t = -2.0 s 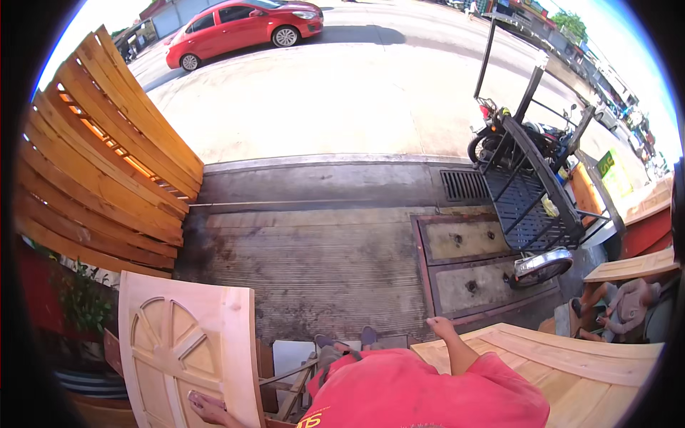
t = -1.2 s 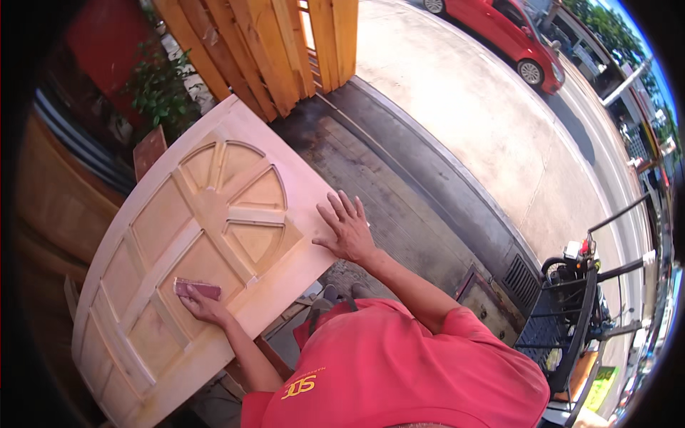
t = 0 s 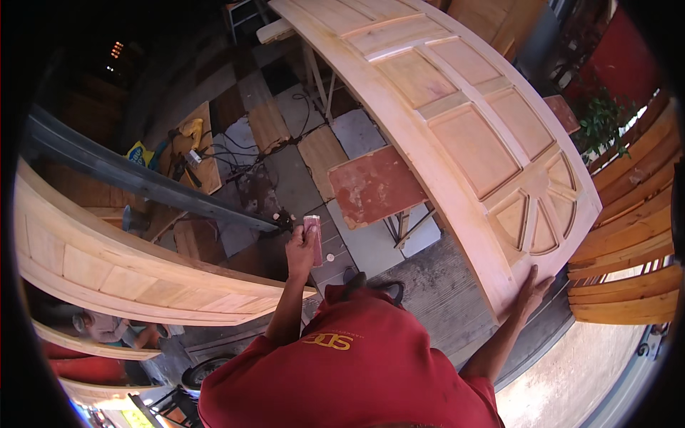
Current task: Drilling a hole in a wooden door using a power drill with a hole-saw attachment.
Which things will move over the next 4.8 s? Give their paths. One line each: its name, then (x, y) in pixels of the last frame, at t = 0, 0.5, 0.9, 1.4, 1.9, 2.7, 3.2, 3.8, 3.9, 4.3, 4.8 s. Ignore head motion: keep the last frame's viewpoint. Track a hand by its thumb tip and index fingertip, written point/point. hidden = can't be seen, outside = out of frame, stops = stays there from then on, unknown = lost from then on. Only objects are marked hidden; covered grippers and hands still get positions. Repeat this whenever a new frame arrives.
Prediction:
reddish sanding block: (312, 240) (277, 246) (239, 197) (194, 187) (186, 175) stops
yellow power drill with hole saw: (193, 129) (193, 129) (193, 129) (193, 129) (193, 129) (206, 138) (230, 94) (298, 94) (297, 93) (291, 65) (333, 35)
extension socket box with black cord: (194, 156) (194, 156) (194, 156) (194, 156) (194, 156) (202, 159) (201, 158) (205, 164) (205, 164) (203, 158) (196, 101)
left hand: (312, 228)/(308, 232) (282, 250)/(278, 245) (240, 203)/(235, 201) (195, 192)/(192, 202) (205, 169)/(191, 172) (211, 154)/(197, 164) (210, 157)/(198, 158) (236, 163)/(234, 153) (233, 162)/(231, 150) (216, 148)/(215, 140) (197, 94)/(194, 90)
right hand: (536, 266)/(554, 276) (551, 268)/(561, 273) (524, 223)/(542, 232) (495, 169)/(518, 178) (290, 80)/(295, 62) (202, 145)/(191, 132) (224, 102)/(229, 82) (285, 87)/(306, 75) (285, 88)/(305, 74) (278, 59)/(304, 48) (322, 24)/(350, 15)

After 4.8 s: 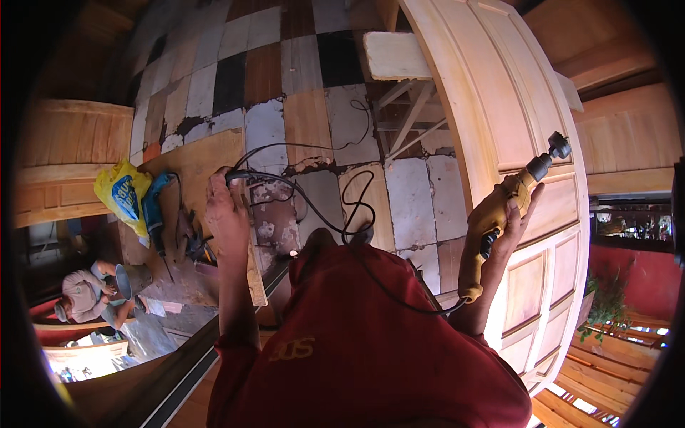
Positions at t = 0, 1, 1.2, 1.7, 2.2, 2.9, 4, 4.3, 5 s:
yellow power drill with hole saw: (501, 208) (503, 157) (512, 164) (527, 178) (519, 194) (531, 151) stops
extension socket box with black cord: (228, 184) hidden hidden (495, 44) (499, 54) stops
right hand: (508, 201)/(536, 185) (502, 135)/(535, 148) (522, 136)/(543, 158) (530, 152)/(553, 186) (526, 173)/(553, 197) (479, 103)/(502, 141) outside (432, 16)/(453, 27) (422, 11)/(442, 24)

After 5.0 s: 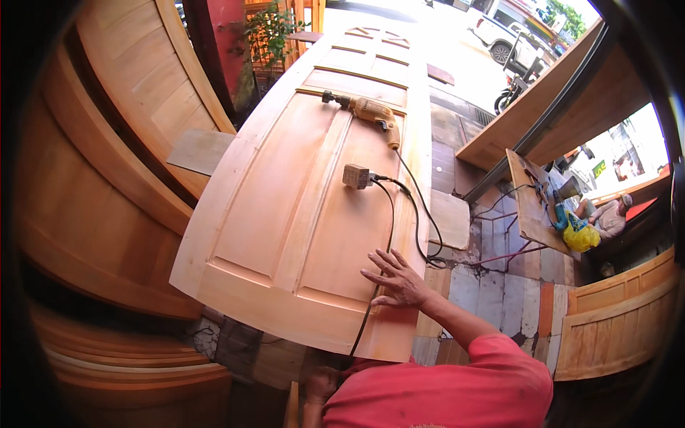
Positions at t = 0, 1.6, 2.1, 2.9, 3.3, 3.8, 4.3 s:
left hand: (341, 371)/(334, 371) (235, 373)/(234, 371) (222, 363)/(223, 362) (157, 208)/(158, 197) (156, 193)/(155, 189) (167, 198)/(164, 198) (200, 150)/(201, 147)
right hand: (370, 305)/(361, 271) (377, 272)/(399, 256) (375, 269)/(401, 254) (440, 274)/(460, 270) (344, 219)/(376, 210) (217, 204)/(243, 191) (230, 220)/(254, 217)

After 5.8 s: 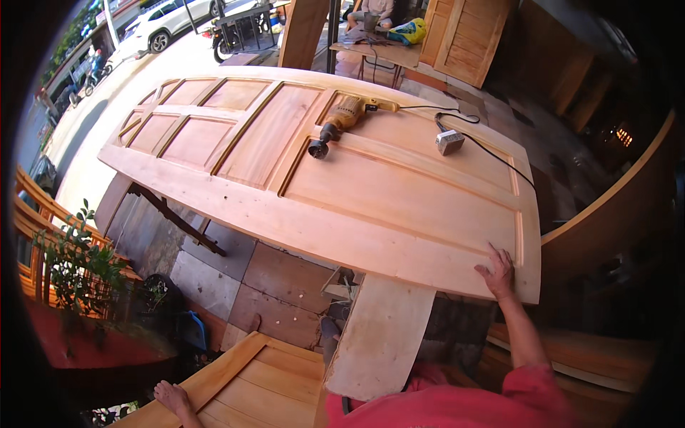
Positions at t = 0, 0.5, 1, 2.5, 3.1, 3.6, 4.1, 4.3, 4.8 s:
left hand: (173, 387)/(166, 385) (176, 387)/(170, 388) (180, 386)/(175, 391) (182, 387)/(180, 400) (187, 387)/(186, 400) (189, 386)/(188, 399) (173, 323)/(166, 326) (166, 228)/(150, 216) (199, 169)/(190, 155)
right hand: (473, 267)/(487, 243) (489, 269)/(500, 251) (432, 402)/(444, 392) (353, 389)/(360, 385) (313, 361)/(320, 357) (310, 336)/(313, 333) (308, 323)/(315, 322) (307, 326)/(315, 325) (311, 293)/(310, 293)

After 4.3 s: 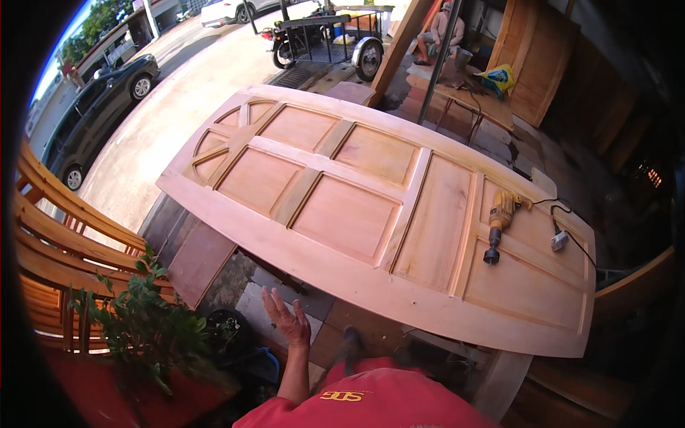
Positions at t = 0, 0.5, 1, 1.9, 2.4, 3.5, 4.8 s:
yellow power drill with hole saw: (502, 210) (502, 210) (502, 210) (505, 231) (518, 235) (523, 292) (507, 295)
left hand: (294, 305)/(273, 293) (341, 244)/(325, 222) (322, 246)/(312, 223) (315, 248)/(303, 229) (319, 245)/(305, 227) (511, 314)/(522, 276) (490, 284)/(497, 283)
right hand: (430, 381)/(430, 378) (466, 368)/(460, 366) (517, 234)/(521, 221) (514, 223)/(511, 223) (532, 238)/(529, 224) (518, 308)/(535, 290) (519, 320)/(517, 281)

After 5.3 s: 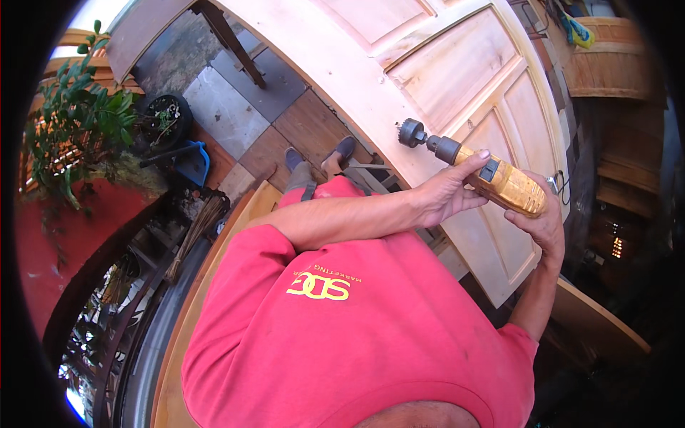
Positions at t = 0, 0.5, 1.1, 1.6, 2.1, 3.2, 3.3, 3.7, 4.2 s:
yellow power drill with hole saw: (503, 182) (511, 179) (494, 151) (478, 146) (477, 146) (495, 155) (494, 154) stops
left hand: (484, 151)/(494, 165) (483, 143)/(500, 160) (439, 115)/(481, 131) (486, 173)/(491, 117) (498, 177)/(482, 87) (514, 171)/(498, 129) (514, 170)/(498, 128) (512, 172)/(497, 127) (508, 176)/(494, 125)
right hand: (506, 215)/(517, 175) (517, 213)/(530, 172) (510, 192)/(512, 128) (485, 184)/(498, 128) (487, 194)/(492, 123) (517, 201)/(495, 132) (519, 199)/(495, 132) (519, 198)/(492, 132) (516, 194)/(489, 127)

